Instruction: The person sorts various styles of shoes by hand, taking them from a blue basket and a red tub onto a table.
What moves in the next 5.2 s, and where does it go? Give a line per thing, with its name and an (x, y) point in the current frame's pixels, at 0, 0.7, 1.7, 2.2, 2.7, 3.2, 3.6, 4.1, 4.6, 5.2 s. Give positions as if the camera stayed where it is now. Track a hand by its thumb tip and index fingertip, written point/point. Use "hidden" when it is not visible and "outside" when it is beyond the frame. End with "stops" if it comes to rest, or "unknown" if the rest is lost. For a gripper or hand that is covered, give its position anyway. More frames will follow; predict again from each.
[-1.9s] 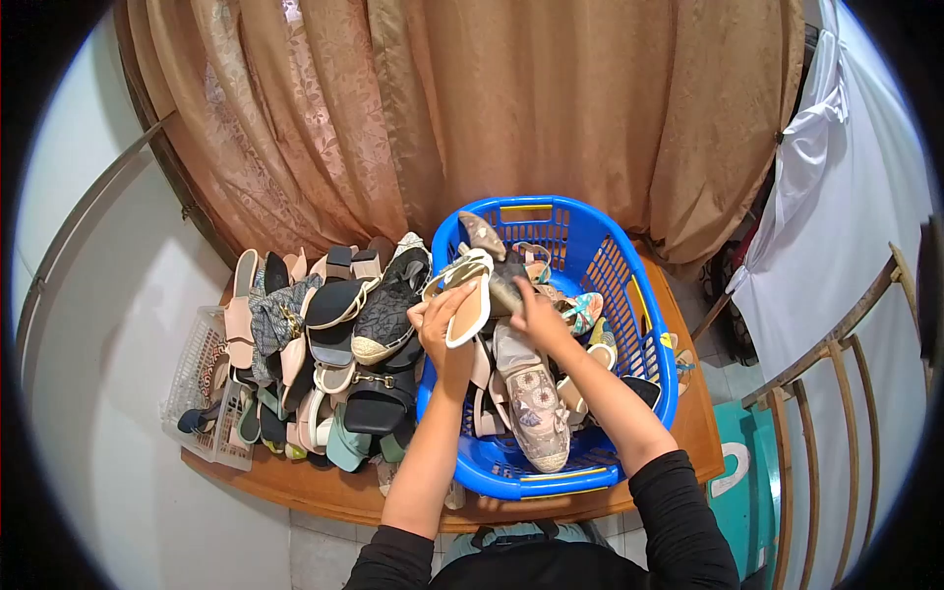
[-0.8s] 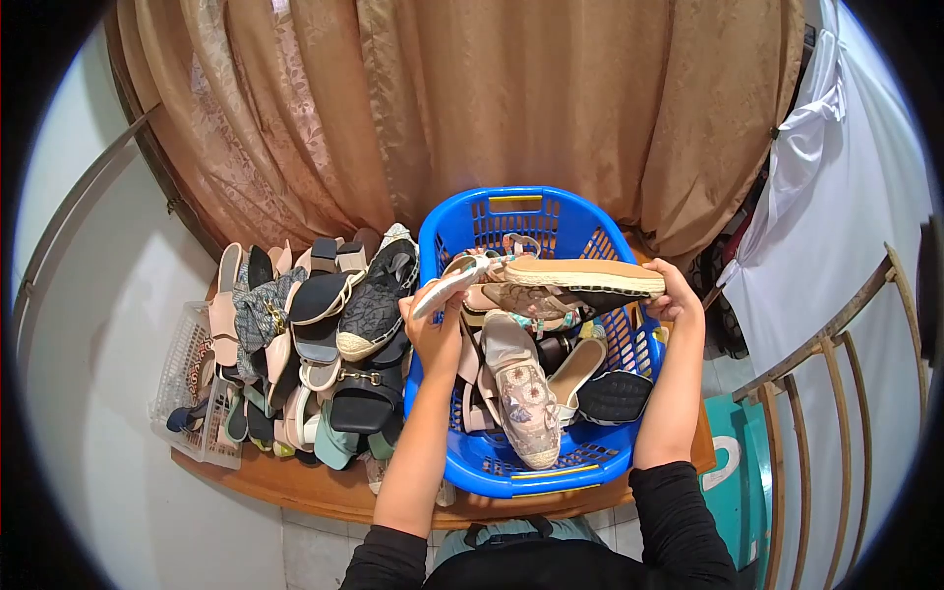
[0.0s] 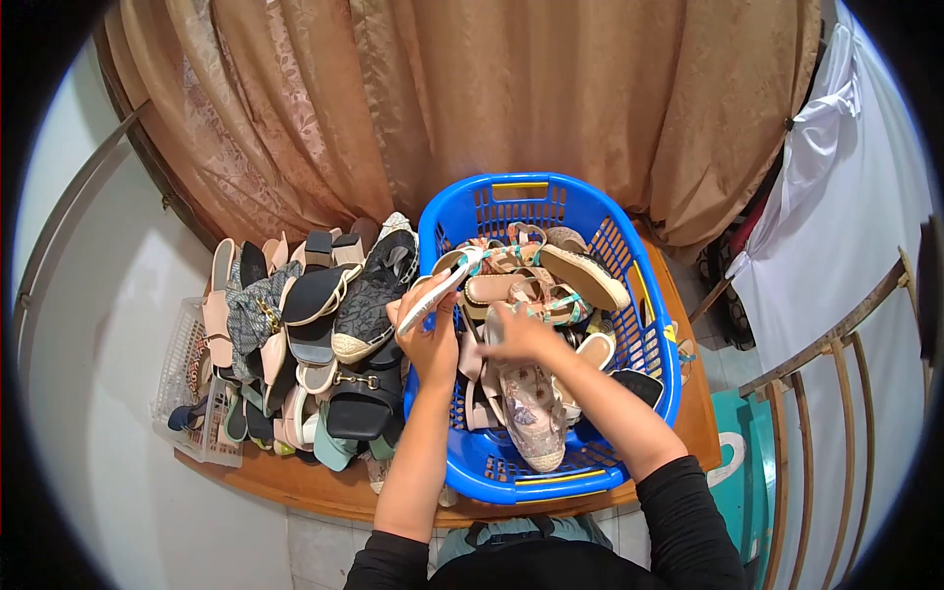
white slide sandal with rhinestone strap: (440, 289) (452, 287) (460, 288) (516, 315) (484, 301) (546, 340) (527, 358) (479, 342) (465, 322) (470, 298)
pink mule with sheer mesh upper: hidden (565, 306) (550, 320) stops
nude pointed-toe slingback flat: (493, 389) (493, 389) (501, 390) (520, 246) (551, 260) (575, 268) stops
left hand: (455, 290)/(440, 277) (462, 289)/(454, 273) (463, 298)/(459, 278) (507, 333)/(517, 310) (490, 314)/(490, 289) (552, 372)/(582, 363) (523, 329)/(515, 293) (460, 308)/(451, 295) (410, 303)/(388, 297) (416, 298)/(390, 294)
right hand: (479, 355)/(495, 302) (565, 299)/(554, 264) (465, 353)/(484, 334) (533, 276)/(531, 273) (561, 273)/(568, 263) (579, 315)/(567, 303) (541, 361)/(548, 321) (532, 378)/(540, 341) (540, 346)/(550, 322) (486, 434)/(448, 395)

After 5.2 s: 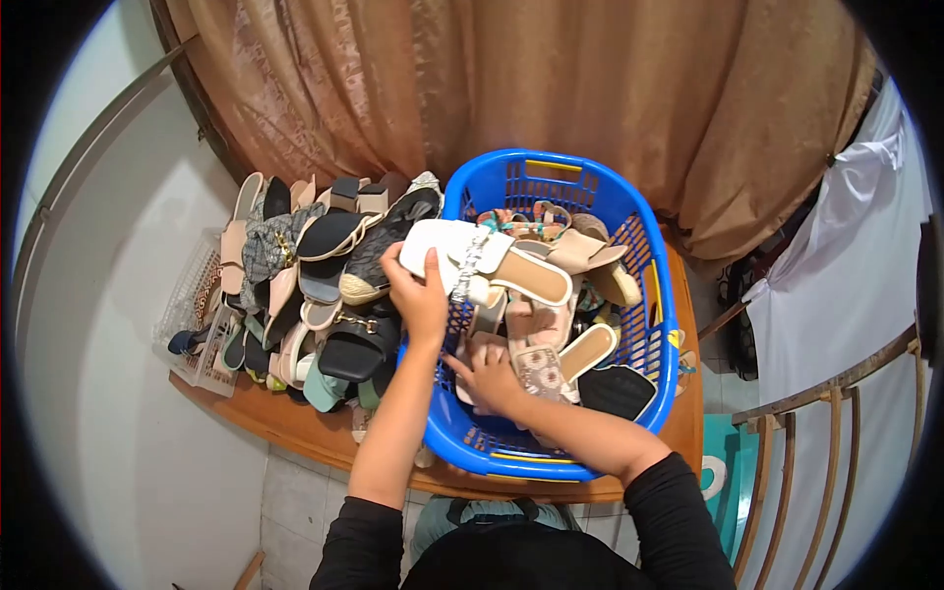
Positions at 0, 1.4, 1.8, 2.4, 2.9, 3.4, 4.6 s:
white slide sandal with rhinestone strap: (484, 263) (469, 252) (464, 252) (482, 327) (483, 371) stops
plain white cross-strap slide sandal: (584, 354) (584, 354) (584, 354) (584, 354) (584, 354) (584, 354) (561, 379)
beige floral lace espadrille: (538, 375) (539, 374) (539, 360) (587, 289) (515, 285) (492, 280) (485, 260)
left hand: (430, 251)/(405, 244) (391, 262)/(373, 256) (384, 266)/(362, 261) (473, 282)/(464, 255) (520, 306)/(488, 264) (468, 280)/(436, 243) (503, 355)/(493, 339)
right hand: (475, 403)/(445, 356) (539, 379)/(521, 362) (545, 325)/(543, 315) (604, 243)/(606, 237) (548, 279)/(555, 256) (534, 392)/(532, 372) (521, 394)/(529, 386)

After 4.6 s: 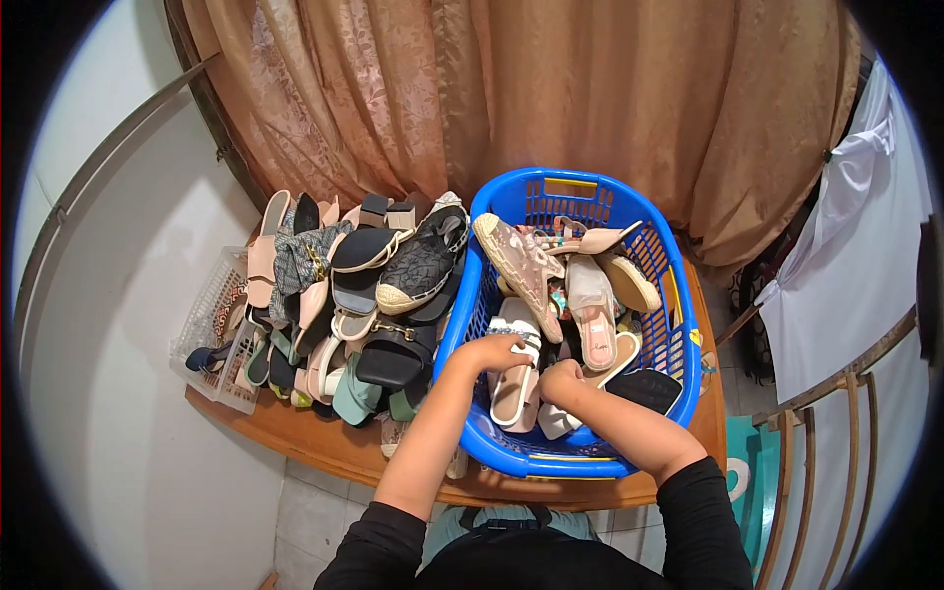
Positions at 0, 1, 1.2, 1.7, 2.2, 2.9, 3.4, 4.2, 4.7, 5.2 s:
white slide sandal with rhinestone strap: (513, 373) (516, 385) (516, 385) (516, 385) (516, 385) (516, 385) (516, 385) (538, 395) (544, 394) (612, 276)
plain white cross-strap slide sandal: (587, 386) (572, 337) (572, 299) (526, 271) (504, 296) (491, 286) (477, 281) stops
pink mule with sheer mesh upper: (592, 310) (592, 310) (592, 310) (592, 310) (584, 312) (625, 300) (630, 318) stops
left hand: (534, 361)/(522, 348) (530, 304)/(524, 310) (520, 290)/(522, 274) (548, 313)/(541, 289) (510, 281)/(522, 280) (467, 272)/(498, 260) (441, 280)/(478, 253) (443, 278)/(478, 253) (444, 278)/(481, 252) (436, 277)/(474, 249)
right hand: (549, 403)/(557, 395) (598, 335)/(592, 333) (591, 291)/(583, 288) (563, 299)/(549, 300) (577, 312)/(593, 319) (635, 293)/(634, 299) (523, 355)/(517, 332) (527, 360)/(537, 328) (528, 370)/(534, 337) (629, 259)/(650, 255)

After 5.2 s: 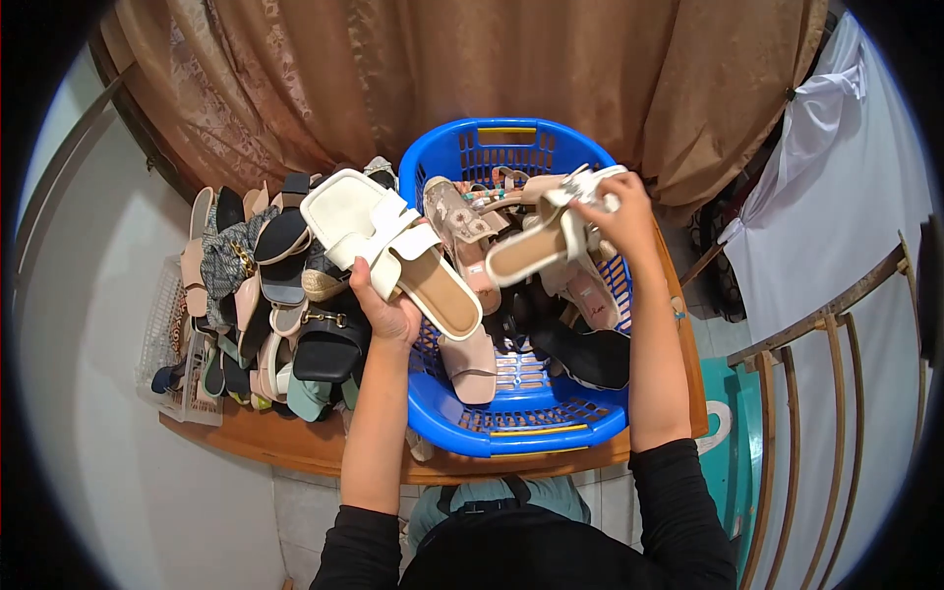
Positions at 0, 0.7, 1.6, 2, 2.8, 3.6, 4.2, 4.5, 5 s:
white slide sandal with rhinestone strap: (553, 229) (531, 244) (532, 232) (532, 232) (539, 238) (525, 210) (415, 245) stops
plain white cross-strap slide sandal: (391, 254) (392, 254) (387, 253) (387, 251) (383, 250) (382, 252) (343, 258) (344, 253) (358, 251)
pink mule with sheer mesh upper: (583, 289) (583, 289) (537, 282) (502, 311) (484, 345) stops
left hand: (351, 256)/(394, 217) (353, 255)/(389, 218) (345, 256)/(385, 216) (345, 258)/(381, 216) (344, 259)/(383, 216) (335, 263)/(370, 224) (327, 274)/(352, 230) (325, 269)/(355, 226) (353, 259)/(388, 220)
right hand: (576, 206)/(599, 199) (575, 240)/(580, 224) (548, 281)/(565, 284) (480, 348)/(498, 343) (590, 229)/(590, 212) (607, 212)/(602, 191) (488, 270)/(467, 245) (461, 299)/(438, 276) (455, 299)/(439, 272)

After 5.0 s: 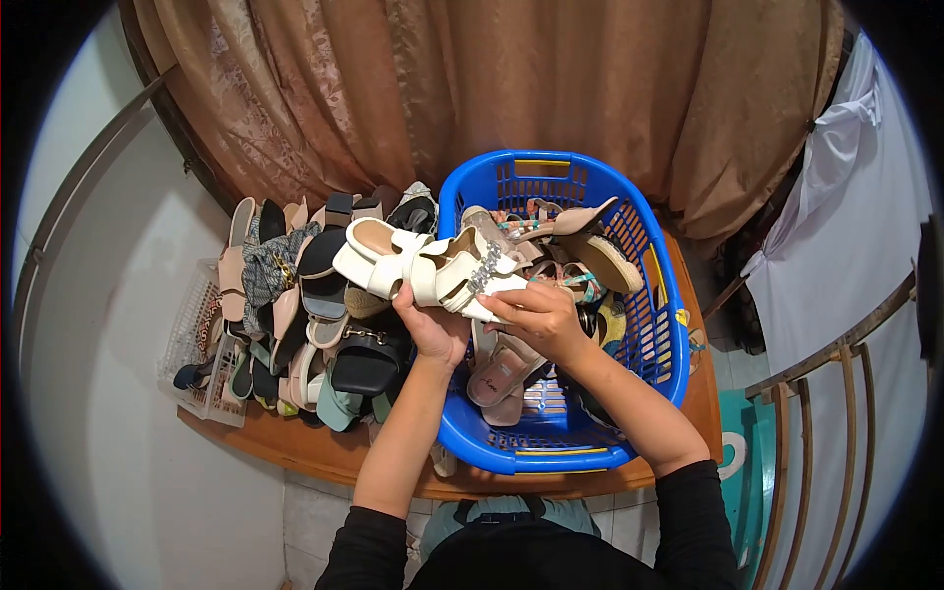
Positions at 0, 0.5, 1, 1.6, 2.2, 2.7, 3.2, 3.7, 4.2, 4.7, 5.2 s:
white slide sandal with rhinestone strap: (463, 276) (472, 271) (525, 248) (523, 288) outside outside hidden hidden hidden hidden hidden
plain white cross-strap slide sandal: (404, 274) (426, 267) (485, 281) (479, 339) outside outside hidden hidden hidden hidden hidden
left hand: (400, 282)/(433, 247) (415, 285)/(448, 253) (466, 290)/(386, 270) (478, 371)/(433, 331) outside outside unknown
right hand: (493, 325)/(480, 299) (482, 336)/(474, 271) (534, 273)/(511, 249) (519, 318)/(491, 319) outside outside unknown

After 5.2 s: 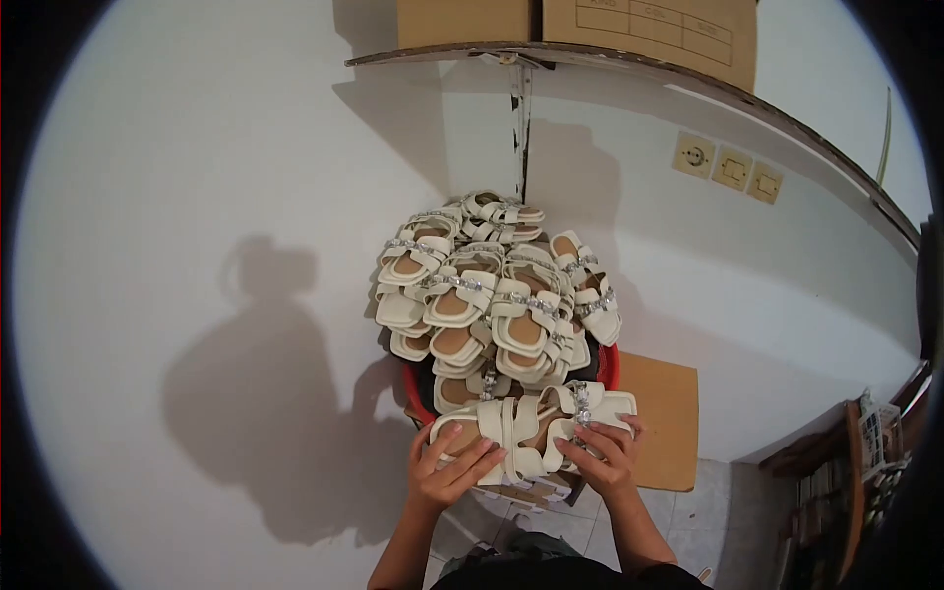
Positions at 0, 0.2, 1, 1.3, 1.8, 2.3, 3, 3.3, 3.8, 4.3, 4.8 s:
white slide sandal with rhinestone strap: (546, 425) (533, 380) (494, 196) (487, 190) (483, 196) (498, 198) (498, 198) (498, 198) hidden hidden hidden
plain white cross-strap slide sandal: (510, 441) (495, 393) (479, 206) (472, 198) (470, 202) (484, 203) (484, 203) (484, 203) hidden hidden hidden
left hand: (485, 458)/(499, 450) (466, 406)/(482, 398) (448, 274)/(427, 248) (447, 276)/(428, 253) (444, 273)/(426, 250) (453, 320)/(438, 291) (695, 507)/(699, 505) outside outside unknown
right hand: (569, 450)/(558, 445) (575, 396)/(560, 390) (524, 210)/(510, 199) (520, 203)/(503, 192) (514, 220)/(504, 192) (557, 251)/(562, 219) (723, 543)/(727, 544) outside unknown

